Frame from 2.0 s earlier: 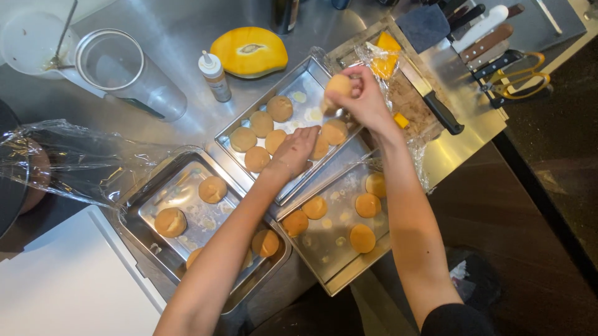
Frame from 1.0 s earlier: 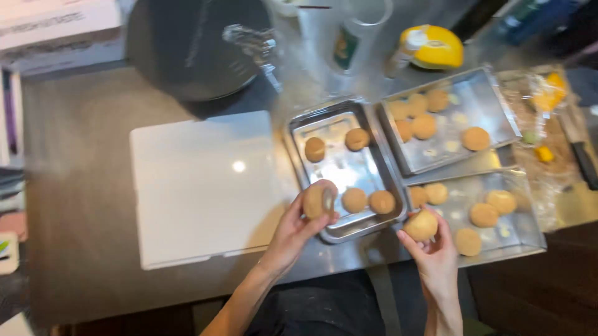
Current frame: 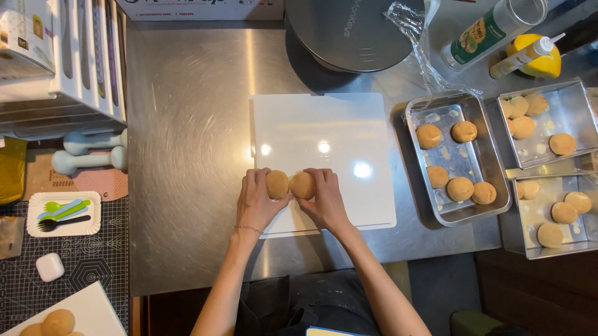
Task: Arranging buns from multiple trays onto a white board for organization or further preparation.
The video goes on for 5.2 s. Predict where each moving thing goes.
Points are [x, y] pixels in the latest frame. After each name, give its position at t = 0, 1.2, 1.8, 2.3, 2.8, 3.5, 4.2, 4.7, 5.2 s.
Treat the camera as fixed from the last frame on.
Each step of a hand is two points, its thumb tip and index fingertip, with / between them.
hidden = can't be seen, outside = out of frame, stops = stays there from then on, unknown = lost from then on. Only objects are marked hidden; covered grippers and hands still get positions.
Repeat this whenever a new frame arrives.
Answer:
round golden bun: [277, 184] [276, 188] [284, 203] [288, 211] stops
round golden bun: [303, 185] [303, 186] [318, 201] [318, 201] [318, 201] [325, 203] [307, 209] stops
round golden bun: [436, 176] [436, 176] [436, 176] [421, 179] [347, 194] [348, 199] [333, 204] stops
round golden bun: [550, 234] [550, 234] [550, 234] [550, 234] [550, 234] [550, 234] [550, 234] [534, 236] [532, 212]
left hand: [289, 196]/[270, 170] [284, 200]/[271, 168] [297, 219]/[278, 183] unknown
right hand: [299, 197]/[307, 171] [303, 200]/[307, 168] [378, 202]/[391, 181] [419, 190]/[424, 165] [351, 208]/[351, 182] [350, 214]/[361, 188] [497, 223]/[499, 212] [524, 246]/[543, 226] [512, 213]/[535, 202]

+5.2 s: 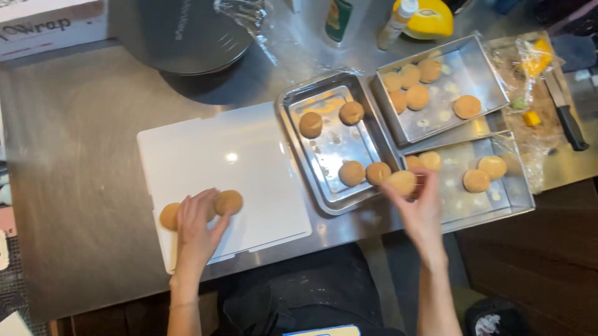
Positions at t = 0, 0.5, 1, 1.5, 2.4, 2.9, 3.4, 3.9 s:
round golden bun: [402, 184] [251, 192] [244, 199] [251, 200] [260, 200] [263, 200] [261, 205] [158, 208]
round golden bun: [414, 163] [414, 163] [414, 163] [414, 163] [414, 163] [417, 170] [440, 180] [260, 198]
left hand: [230, 214]/[216, 191] [229, 213]/[221, 187] [242, 215]/[236, 185] [258, 216]/[250, 185] [267, 213]/[258, 184] [270, 215]/[260, 185] [264, 218]/[256, 189] [178, 216]/[154, 194]
right hand: [381, 188]/[407, 173] [242, 190]/[266, 189] [269, 198]/[263, 191] [421, 189]/[435, 170] [408, 180]/[426, 164] [413, 185]/[423, 158] [425, 185]/[447, 165] [250, 207]/[261, 189]

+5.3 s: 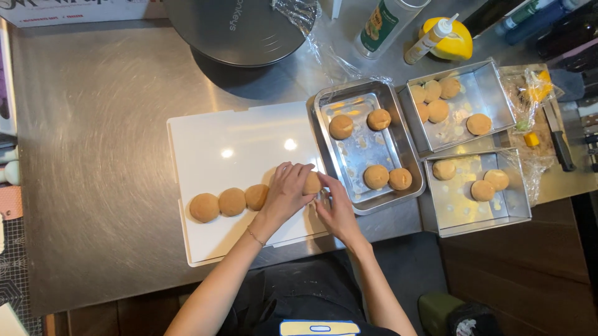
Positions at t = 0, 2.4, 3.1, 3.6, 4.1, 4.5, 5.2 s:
round golden bun: [311, 183] [210, 180] stops
round golden bun: [437, 111] [437, 111] [440, 114] [461, 118] [317, 181] stops
right hand: [318, 199]/[322, 173] [468, 142]/[480, 126] [435, 127]/[447, 100] [439, 125]/[461, 114] [312, 182]/[329, 173] [334, 187]/[331, 172] [503, 193]/[509, 179]

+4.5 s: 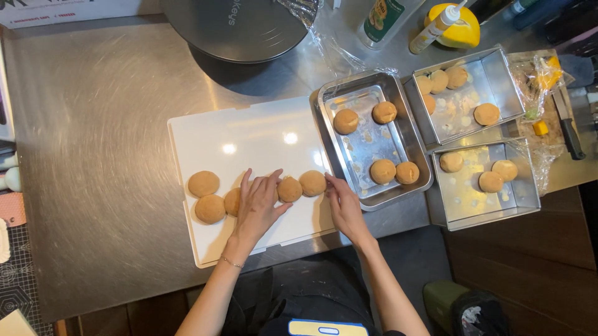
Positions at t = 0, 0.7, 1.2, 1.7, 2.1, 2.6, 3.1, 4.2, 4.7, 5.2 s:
pale golden bun: [505, 171] [505, 171] [499, 174] [514, 176] [514, 204] [470, 176] [277, 146] [239, 168] [232, 172] [232, 172]
round golden bun: [382, 171] [382, 171] [382, 171] [382, 171] [389, 175] [378, 173] [170, 209] [197, 185] [186, 184] [284, 152]
left hand: [291, 206]/[281, 170] [248, 191]/[235, 175] [392, 179]/[388, 157] [485, 213]/[484, 201] [400, 179]/[407, 159] [375, 178]/[383, 165] [187, 209]/[168, 197] [195, 183]/[195, 177] [196, 182]/[185, 172] [292, 161]/[277, 141]
right hand: [332, 187]/[328, 172] [501, 187]/[507, 173] [504, 176]/[495, 162] [518, 184]/[527, 166] [508, 210]/[513, 196] [463, 183]/[470, 169] [276, 159]/[282, 134] [237, 179]/[243, 157] [274, 130]/[271, 121] [292, 151]/[291, 142]

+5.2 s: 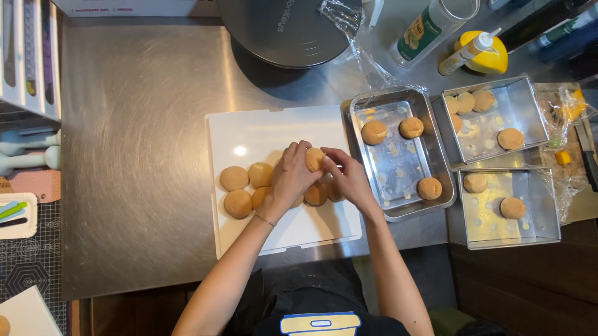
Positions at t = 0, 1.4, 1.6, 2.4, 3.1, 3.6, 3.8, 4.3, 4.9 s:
round golden bun: [315, 160] [311, 168] [315, 170] stops
golden bun with slit: [411, 128] [411, 128] [411, 128] [414, 135] [297, 130] [339, 153] [339, 164] [336, 164] [340, 168]
left hand: [323, 169]/[310, 148] [257, 175]/[238, 158] [247, 183]/[229, 165] [423, 146]/[421, 120] [313, 140]/[301, 120] [342, 162]/[349, 138] [337, 172]/[356, 148] [329, 158]/[328, 151] [318, 158]/[314, 153]
right hand: [324, 160]/[323, 151] [304, 174]/[320, 156] [306, 177]/[323, 159] [508, 215]/[505, 208] [404, 176]/[399, 167] [380, 174]/[376, 167] [360, 169]/[360, 159] [352, 165]/[351, 160] [358, 170]/[356, 160]

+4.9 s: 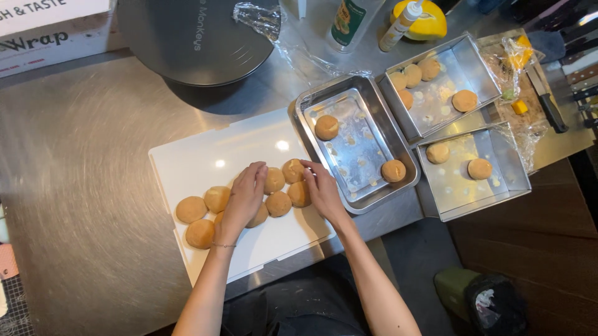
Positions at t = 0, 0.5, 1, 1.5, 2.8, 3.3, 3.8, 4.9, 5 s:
golden bun with slit: [326, 128] [326, 128] [288, 150] [243, 177] [252, 191] stops
golden bun with slit: [393, 171] [393, 171] [393, 171] [393, 171] [393, 171] [400, 175] [372, 153] [195, 175] [198, 175]
pale golden bun: [437, 152] [437, 152] [437, 152] [437, 152] [437, 152] [444, 156] [457, 154] [214, 167] [215, 167]
left hand: [262, 169]/[261, 164] [331, 147]/[326, 130] [330, 130]/[332, 118] [253, 171]/[231, 168] [314, 189]/[309, 171] [401, 188]/[408, 161] [387, 167]/[369, 138] [186, 173]/[186, 166] [187, 173]/[187, 167]
right hand: [307, 170]/[305, 160] [370, 171]/[366, 159] [394, 168]/[387, 159] [309, 159]/[303, 147] [417, 178]/[419, 165] [429, 165]/[451, 148] [442, 152]/[461, 144] [214, 167]/[215, 152] [220, 160]/[218, 148]

